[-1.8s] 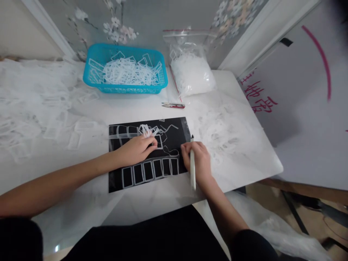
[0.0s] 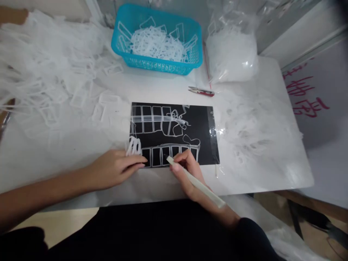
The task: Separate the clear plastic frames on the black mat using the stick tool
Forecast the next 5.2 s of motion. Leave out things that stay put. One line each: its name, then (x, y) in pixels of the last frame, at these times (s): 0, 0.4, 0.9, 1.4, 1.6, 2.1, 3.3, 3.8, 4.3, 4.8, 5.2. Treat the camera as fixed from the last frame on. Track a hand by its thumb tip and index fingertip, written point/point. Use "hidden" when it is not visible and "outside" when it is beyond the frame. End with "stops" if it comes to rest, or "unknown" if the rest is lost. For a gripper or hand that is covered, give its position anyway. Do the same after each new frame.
white stick tool with blade tip: (195, 181) (181, 190) (182, 191) (231, 196) (224, 168) (183, 171) (177, 172) (177, 171) (187, 172) (188, 170) (192, 183)
bunch of separated clear plastic frames: (134, 146) (139, 150) (138, 148) (116, 163) (124, 154) (136, 140) (139, 140) (136, 134) (130, 137) (142, 152) (146, 155)
strip of linked clear plastic frames: (166, 155) (167, 154) (167, 154) (165, 163) (166, 158) (168, 146) (169, 146) (169, 147) (168, 149) (174, 147) (174, 147)
left hand: (141, 162)/(146, 160) (147, 166)/(146, 165) (144, 169)/(143, 165) (124, 171)/(122, 171) (135, 155)/(130, 158) (143, 156)/(147, 151) (145, 158)/(145, 155) (143, 149)/(142, 152) (135, 138)/(133, 140) (150, 148)/(149, 150) (159, 157)/(158, 156)
right hand: (175, 166)/(175, 162) (160, 179)/(166, 183) (164, 176)/(165, 177) (201, 168)/(213, 180) (193, 155)/(206, 159) (164, 160)/(169, 161) (156, 164)/(162, 170) (157, 163)/(164, 170) (165, 163)/(172, 168) (168, 164)/(174, 168) (167, 165)/(164, 166)

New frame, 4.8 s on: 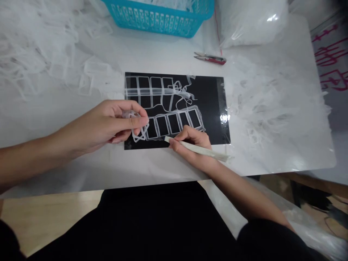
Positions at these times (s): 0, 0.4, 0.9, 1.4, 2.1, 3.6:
white stick tool with blade tip: (195, 148) (202, 159) (195, 171) (198, 171) (226, 140) (190, 154)
bunch of separated clear plastic frames: (138, 126) (143, 128) (150, 139) (144, 144) (133, 101) (135, 98)
left hand: (148, 120)/(147, 124) (159, 130)/(158, 131) (164, 143)/(168, 139) (155, 150)/(162, 138) (154, 135)/(158, 132) (153, 123)/(151, 126)
right hand: (170, 141)/(178, 146) (170, 139)/(166, 141) (158, 155)/(157, 154) (162, 154)/(160, 154) (204, 123)/(195, 121) (171, 147)/(179, 154)

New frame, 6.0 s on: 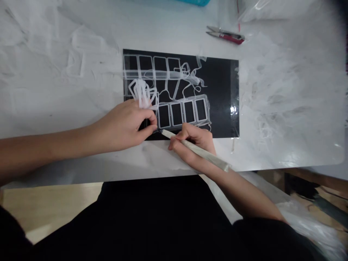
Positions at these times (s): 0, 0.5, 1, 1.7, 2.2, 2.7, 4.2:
white stick tool with blade tip: hidden (194, 148) (195, 149) (227, 142) (207, 142) (205, 148) (347, 120)
bunch of separated clear plastic frames: (144, 94) (131, 78) hidden (149, 111) (122, 92) (142, 95) (125, 92)
strip of linked clear plastic frames: (177, 113) (175, 116) (172, 113) (172, 113) (172, 113) (170, 116) (166, 114)
left hand: (157, 125)/(152, 129) (128, 81)/(128, 85) unknown

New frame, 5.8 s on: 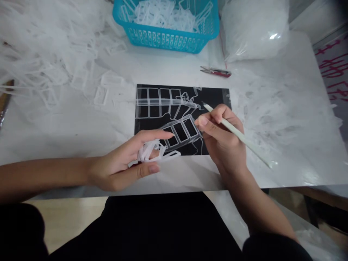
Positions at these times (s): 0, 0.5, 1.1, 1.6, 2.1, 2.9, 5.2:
white stick tool with blade tip: (237, 133) (214, 155) (186, 184) (227, 161) (208, 167) (205, 165) (212, 162)
bunch of separated clear plastic frames: (153, 152) (147, 157) (161, 155) (144, 122) (154, 125) (153, 125) (38, 20)
strip of linked clear plastic frames: (177, 133) (171, 136) (171, 136) (172, 136) (178, 134) (178, 134) (74, 89)
left hand: (153, 169)/(171, 134) (152, 171)/(159, 166) (154, 169)/(152, 178) (155, 148)/(163, 138) (165, 146)/(164, 144) (164, 145)/(163, 145) unknown

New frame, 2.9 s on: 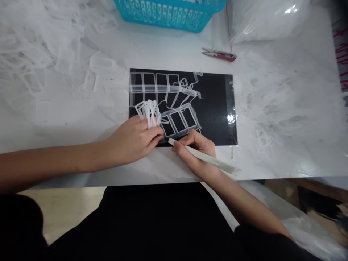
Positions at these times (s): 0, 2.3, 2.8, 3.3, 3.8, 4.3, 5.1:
white stick tool with blade tip: (202, 156) (210, 152) (163, 78) hidden hidden hidden hidden
strip of linked clear plastic frames: (175, 123) (39, 60) (112, 101) (111, 104) hidden (136, 141) (139, 161)
right hand: (175, 143)/(183, 151) (180, 138)/(190, 142) unknown

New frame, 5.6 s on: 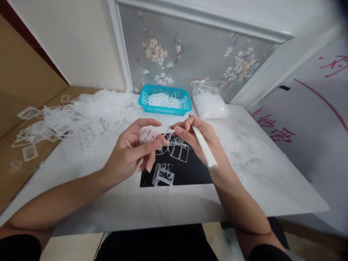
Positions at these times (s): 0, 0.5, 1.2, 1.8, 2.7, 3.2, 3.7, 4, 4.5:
white stick tool with blade tip: (203, 144) (200, 167) (197, 190) (196, 198) (194, 196) (193, 193) (193, 193) (192, 193) (208, 197)
bunch of separated clear plastic frames: (149, 136) (154, 163) (160, 158) (163, 160) (162, 161) (153, 146) (155, 160) (156, 168) (166, 167)
strip of linked clear plastic frames: (164, 175) (165, 173) (165, 173) (170, 173) (170, 172) (160, 172) (159, 197) (163, 197) (161, 206)
left hand: (161, 140)/(160, 126) (157, 187)/(163, 178) (159, 178)/(161, 176) (165, 181)/(163, 182) (165, 180)/(163, 184) (155, 157)/(152, 157) unknown

